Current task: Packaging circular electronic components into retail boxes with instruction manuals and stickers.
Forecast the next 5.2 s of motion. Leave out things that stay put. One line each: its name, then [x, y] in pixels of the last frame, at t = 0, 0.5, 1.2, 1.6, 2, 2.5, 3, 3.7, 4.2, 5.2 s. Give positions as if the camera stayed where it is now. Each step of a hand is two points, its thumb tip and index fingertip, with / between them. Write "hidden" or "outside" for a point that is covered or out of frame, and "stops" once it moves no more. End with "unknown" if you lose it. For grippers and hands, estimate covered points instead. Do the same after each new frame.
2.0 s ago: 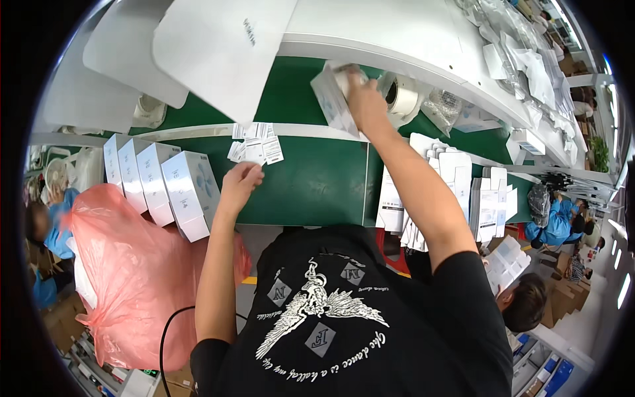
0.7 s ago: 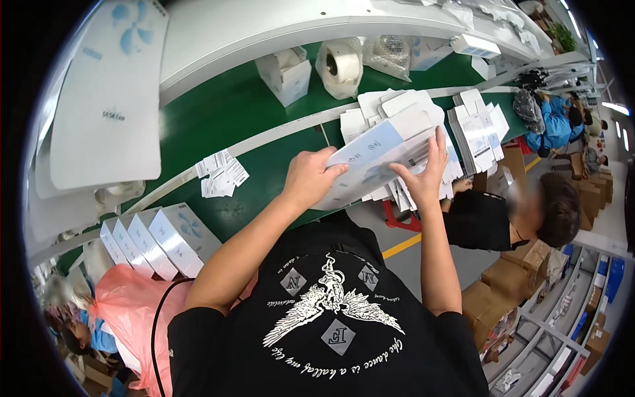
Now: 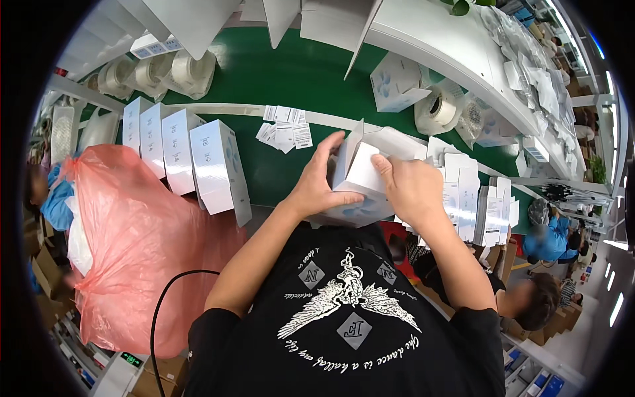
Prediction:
white and blue desk fan box: [369, 174] [372, 186] [392, 156] [395, 164] [395, 164] [395, 164] [398, 182] [373, 175] [400, 108] [441, 109]
bubble-wrapped round white fan: [439, 109] [439, 109] [439, 109] [442, 123] [479, 140] [452, 194] [457, 194] [378, 161] [399, 97] [420, 103]
small printed instruction card: hidden hidden hidden [303, 179] [316, 159] [296, 197] hidden hidden hidden hidden
bubble-wrapped round white fan: [472, 119] [472, 119] [472, 119] [472, 119] [472, 119] [472, 119] [472, 119] [472, 119] [472, 119] [457, 158]
left hand: [363, 207]/[351, 137] [366, 199]/[357, 174] [355, 125]/[352, 123] [317, 172]/[307, 175] [328, 203]/[320, 169] [287, 214]/[295, 206] [389, 145]/[400, 147] [360, 148]/[355, 153] [290, 189]/[289, 194] [271, 256]/[266, 253]
right hand: [369, 167]/[376, 178] [409, 178]/[406, 163] [438, 123]/[445, 124] [440, 107]/[453, 105] [478, 148]/[500, 144] [449, 205]/[475, 201] [457, 206]/[487, 203] [383, 183]/[386, 155] [398, 91]/[406, 87] [495, 145]/[490, 143]

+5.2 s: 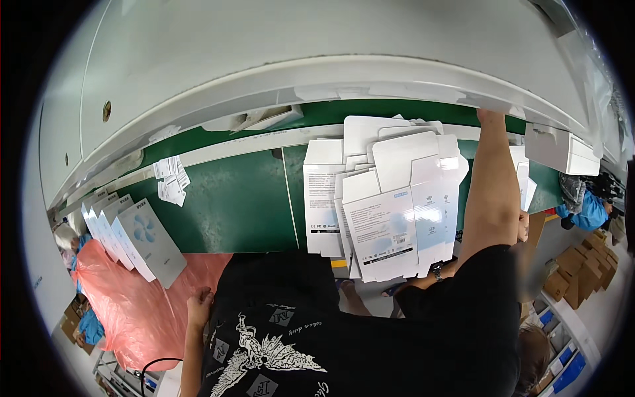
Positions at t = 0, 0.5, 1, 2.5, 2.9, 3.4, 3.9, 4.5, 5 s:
bubble-wrapped round white fan: [402, 148] [391, 172] [173, 238] [154, 244] stops
white and blue desk fan box: [402, 213] [402, 213] [402, 213] [325, 270] [215, 268] [177, 264] [177, 294] [162, 297] [201, 236]
left hand: [210, 293]/[208, 289] [308, 229]/[281, 174] [175, 238]/[155, 239] [277, 272]/[281, 279] [216, 248]/[202, 241] [190, 228]/[172, 206] [215, 293]/[187, 252] [199, 276]/[180, 250] [184, 174]/[184, 159]
right hand: [497, 87]/[491, 83] [387, 218]/[396, 198] [397, 225]/[417, 213] [412, 262]/[422, 258] [295, 257]/[297, 250] [231, 236]/[233, 234] [223, 253]/[233, 250] [214, 246]/[220, 219] [238, 179]/[246, 159]

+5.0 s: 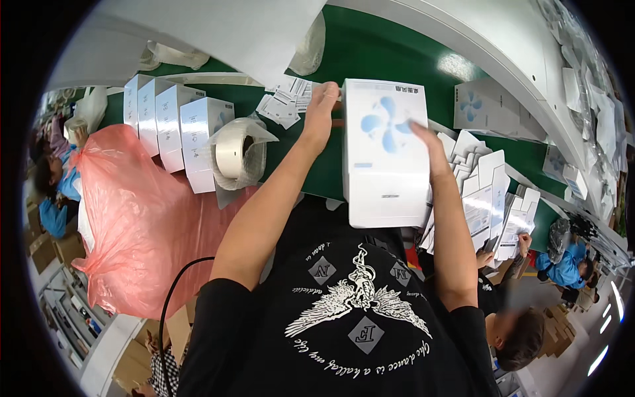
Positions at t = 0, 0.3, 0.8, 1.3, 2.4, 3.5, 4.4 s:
white and blue desk fan box: [387, 151] [395, 167] [415, 145] [415, 145] [426, 167] [357, 183] [386, 118]
small printed instruction card: hidden hidden [285, 105] [320, 129] hidden hidden hidden
bubble-wrapped round white fan: [308, 45] [308, 45] [308, 45] [308, 45] [308, 45] [383, 64] [391, 101]
left hand: [343, 97]/[330, 86] [282, 114]/[271, 102] [275, 114]/[272, 112] [306, 135]/[302, 135] [403, 176]/[406, 167] [351, 146]/[345, 133] [308, 150]/[312, 168]
right hand: [415, 127]/[404, 117] [411, 148]/[393, 150] [433, 182]/[432, 177] [379, 179]/[381, 172] [433, 192]/[428, 181] [391, 64]/[411, 54] [394, 120]/[395, 106]

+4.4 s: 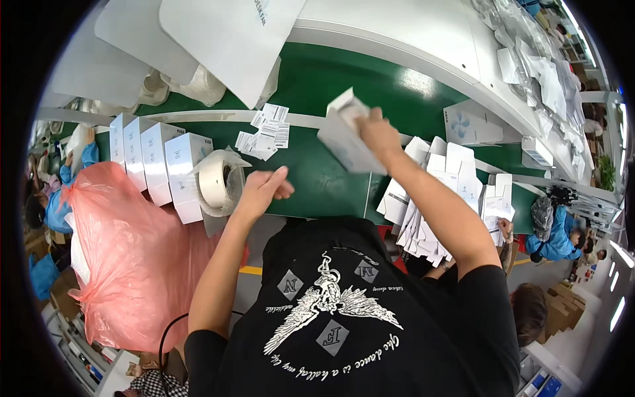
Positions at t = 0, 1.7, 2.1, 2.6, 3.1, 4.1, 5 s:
white and blue desk fan box: [350, 134] [456, 105] stops
white and blue desk fan box: [461, 184] [338, 188] [345, 197] [343, 201] [353, 179] [308, 155] [332, 188]
left hand: [284, 172]/[289, 189] [324, 191]/[306, 140] [325, 230]/[318, 167] [329, 218]/[323, 186] [358, 164]/[350, 141] [307, 225]/[309, 217] [308, 176]/[309, 161]
right hand: [358, 135]/[358, 122] [371, 182]/[371, 184] [324, 193]/[333, 195] [383, 183]/[373, 175] [376, 162]/[385, 154] [349, 163]/[358, 133] [349, 96]/[354, 86]

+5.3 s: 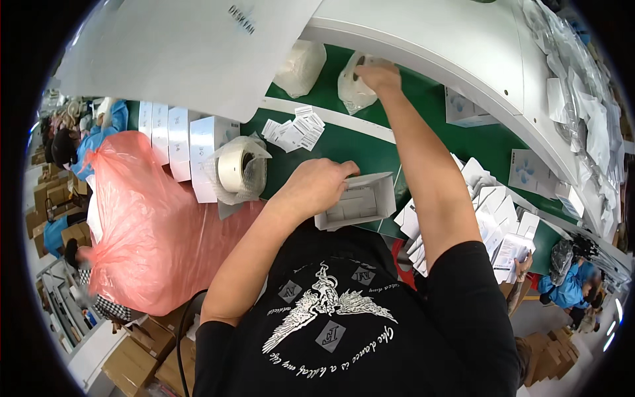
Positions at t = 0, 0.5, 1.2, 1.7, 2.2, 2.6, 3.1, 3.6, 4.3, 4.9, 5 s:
white and blue desk fan box: [357, 200] [357, 183] [371, 200] [433, 99] [448, 105] stops
bubble-wrapped round white fan: [359, 83] [457, 224] [392, 179] hidden hidden hidden hidden hidden hidden hidden hidden
white and blue desk fan box: hidden hidden hidden hidden [478, 242] [445, 207] [417, 183] [375, 197] [386, 223] [375, 220] [378, 216]
left hand: [343, 181]/[348, 170] [347, 190]/[342, 174] [373, 213]/[367, 179] [298, 217]/[292, 203] [292, 219]/[289, 207] [435, 247]/[451, 240] [392, 187]/[377, 176] [344, 232]/[349, 148] [357, 240]/[380, 185] [375, 221]/[381, 173] [374, 219]/[378, 166]
right hand: [357, 72]/[380, 55] [459, 252]/[471, 233] [394, 199]/[399, 165] [421, 77]/[429, 65] [452, 241]/[475, 246] [436, 263]/[449, 254] [450, 202]/[466, 205] [358, 198]/[370, 211] [377, 217]/[385, 219] [413, 206]/[416, 198] [405, 206]/[413, 198]

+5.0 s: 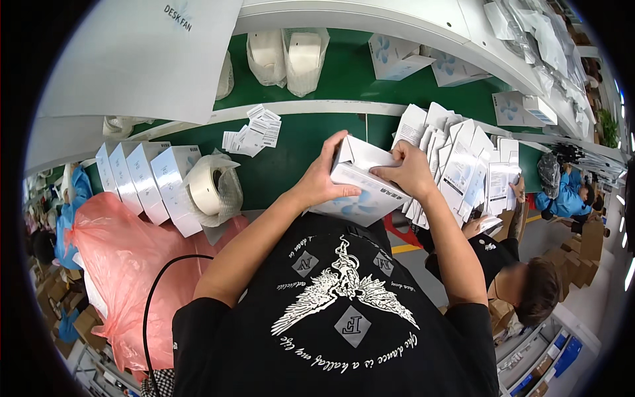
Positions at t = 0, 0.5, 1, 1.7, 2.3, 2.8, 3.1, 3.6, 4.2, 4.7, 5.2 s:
white and blue desk fan box: [362, 184] [361, 158] [336, 167] [336, 167] [336, 167] [281, 126] [285, 119] [328, 141] [352, 172] [383, 94] [418, 64]
bubble-wrapped round white fan: [305, 59] [305, 59] [312, 77] [406, 108] [454, 208] [425, 193] [407, 181] [427, 164] [367, 160] [388, 63] hidden
left hand: [359, 189]/[345, 137] [271, 143]/[255, 129] [248, 151]/[244, 154] [244, 164]/[240, 164] [379, 176]/[406, 168] [318, 97]/[315, 70] [245, 104]/[228, 101] [334, 83]/[331, 47] [334, 131]/[329, 130] [271, 200]/[271, 201] [281, 248]/[276, 247]
right hand: [384, 167]/[389, 157] [379, 137]/[370, 150] [297, 44]/[310, 31] [425, 110]/[445, 92] [474, 225]/[491, 219] [445, 217]/[466, 204] [431, 199]/[452, 184] [457, 185]/[479, 171] [381, 196]/[381, 161] [389, 89]/[388, 75] [447, 137]/[462, 128]

